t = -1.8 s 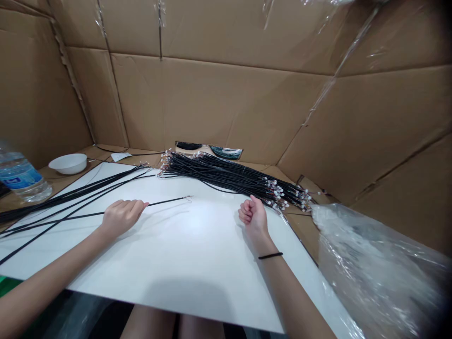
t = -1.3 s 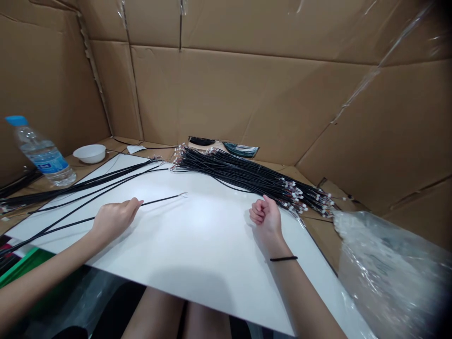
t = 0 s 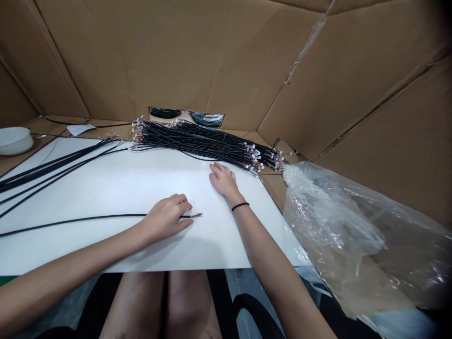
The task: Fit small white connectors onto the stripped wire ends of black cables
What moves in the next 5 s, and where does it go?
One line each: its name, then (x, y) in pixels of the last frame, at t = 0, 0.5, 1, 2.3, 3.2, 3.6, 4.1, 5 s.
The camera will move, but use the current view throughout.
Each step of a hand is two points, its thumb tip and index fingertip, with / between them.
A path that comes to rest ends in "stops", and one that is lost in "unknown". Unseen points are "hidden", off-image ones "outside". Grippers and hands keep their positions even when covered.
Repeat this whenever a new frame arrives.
black cable with stripped wire ends: (81, 219) (87, 216) (88, 226) (87, 222) (86, 222) (83, 223) (81, 223) (78, 224)
left hand: (190, 219)/(191, 214) (189, 205)/(190, 209) (184, 201)/(184, 206) (181, 193)/(181, 198) (180, 188)/(179, 195) (181, 195)/(177, 195) stops
right hand: (213, 174)/(209, 166) (213, 172)/(210, 166) (202, 171)/(199, 175) (190, 190)/(182, 190) (196, 188)/(189, 191) (196, 187)/(187, 190) (194, 191)/(183, 187) (196, 188)/(187, 189)

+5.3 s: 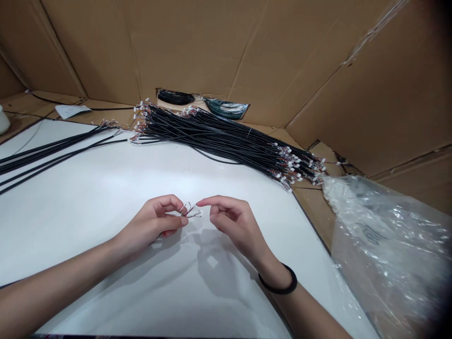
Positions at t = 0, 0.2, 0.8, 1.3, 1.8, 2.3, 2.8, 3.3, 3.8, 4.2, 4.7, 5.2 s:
black cable with stripped wire ends: (8, 285) (7, 286) (9, 285) (7, 285) (7, 285) (21, 283) (53, 271) (60, 268) (65, 266) (67, 265) (71, 262) (70, 261)
small white connector: hidden hidden hidden hidden hidden hidden hidden hidden (202, 213) (202, 213) (197, 216) (196, 220)
left hand: (190, 220)/(183, 215) (190, 219)/(183, 214) (187, 215)/(182, 214) (188, 216)/(182, 214) (187, 212)/(183, 211) (183, 214)/(182, 203) (190, 211)/(195, 214) (190, 214)/(190, 221) (189, 213)/(187, 224) (188, 210)/(188, 220) (188, 211)/(187, 221) (187, 214)/(188, 222)
right hand: (213, 216)/(195, 208) (212, 216)/(195, 210) (213, 215)/(194, 213) (216, 213)/(199, 210) (215, 214)/(198, 213) (214, 217)/(197, 216) (214, 220)/(195, 219) (210, 211)/(200, 211) (203, 215)/(199, 208) (200, 213)/(200, 212) (198, 214)/(199, 215) (195, 219)/(198, 217)

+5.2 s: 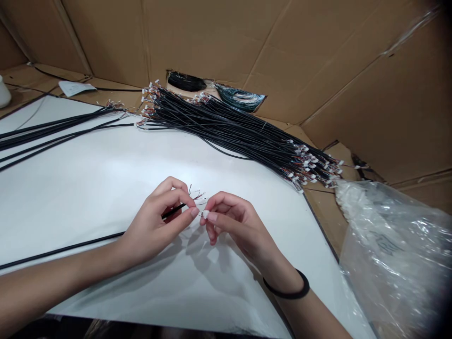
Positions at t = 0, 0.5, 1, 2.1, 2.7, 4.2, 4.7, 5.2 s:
black cable with stripped wire ends: (71, 248) (71, 247) (69, 247) (68, 247) (67, 247) (66, 247) (66, 247) (60, 250)
small white connector: (206, 215) (204, 215) (204, 215) (202, 216) (203, 214) (199, 211) (198, 209) (205, 207)
left hand: (196, 207)/(196, 216) (196, 208)/(194, 218) (197, 208)/(196, 217) (195, 213)/(197, 218) (195, 215)/(198, 219) (196, 214)/(201, 221) (195, 210)/(199, 220) (194, 219)/(205, 220)
right hand: (205, 214)/(207, 211) (204, 215)/(207, 213) (202, 217)/(206, 213) (199, 216)/(204, 213) (202, 211)/(199, 210) (201, 215)/(196, 212) (198, 213)/(197, 211) (206, 208)/(206, 205)

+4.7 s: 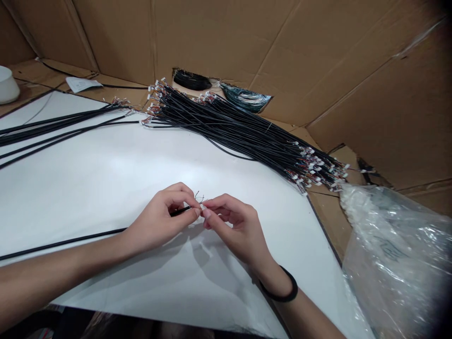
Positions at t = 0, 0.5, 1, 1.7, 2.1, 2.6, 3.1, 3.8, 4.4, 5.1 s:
black cable with stripped wire ends: (74, 240) (68, 243) (58, 241) (56, 242) (55, 242) (55, 242) (54, 242) (53, 244) (53, 244) (51, 247)
small white connector: (202, 208) (210, 206) (211, 209) (211, 213) (210, 213) (209, 213) (206, 212) (203, 207) (200, 207) (202, 212)
left hand: (199, 209)/(203, 219) (198, 217)/(210, 219) (206, 220)/(205, 220) (205, 216)/(198, 220) (205, 215)/(198, 219) (201, 214)/(199, 218) (202, 212)/(201, 217) (204, 209)/(201, 213) (201, 209)/(200, 213) (197, 211)/(199, 211)
right hand: (202, 212)/(201, 209) (211, 207)/(211, 204) (212, 209)/(213, 206) (211, 215)/(212, 210) (211, 215)/(211, 210) (208, 216)/(210, 211) (205, 215)/(206, 212) (208, 215)/(198, 207) (206, 215)/(194, 209) (201, 217)/(203, 210)

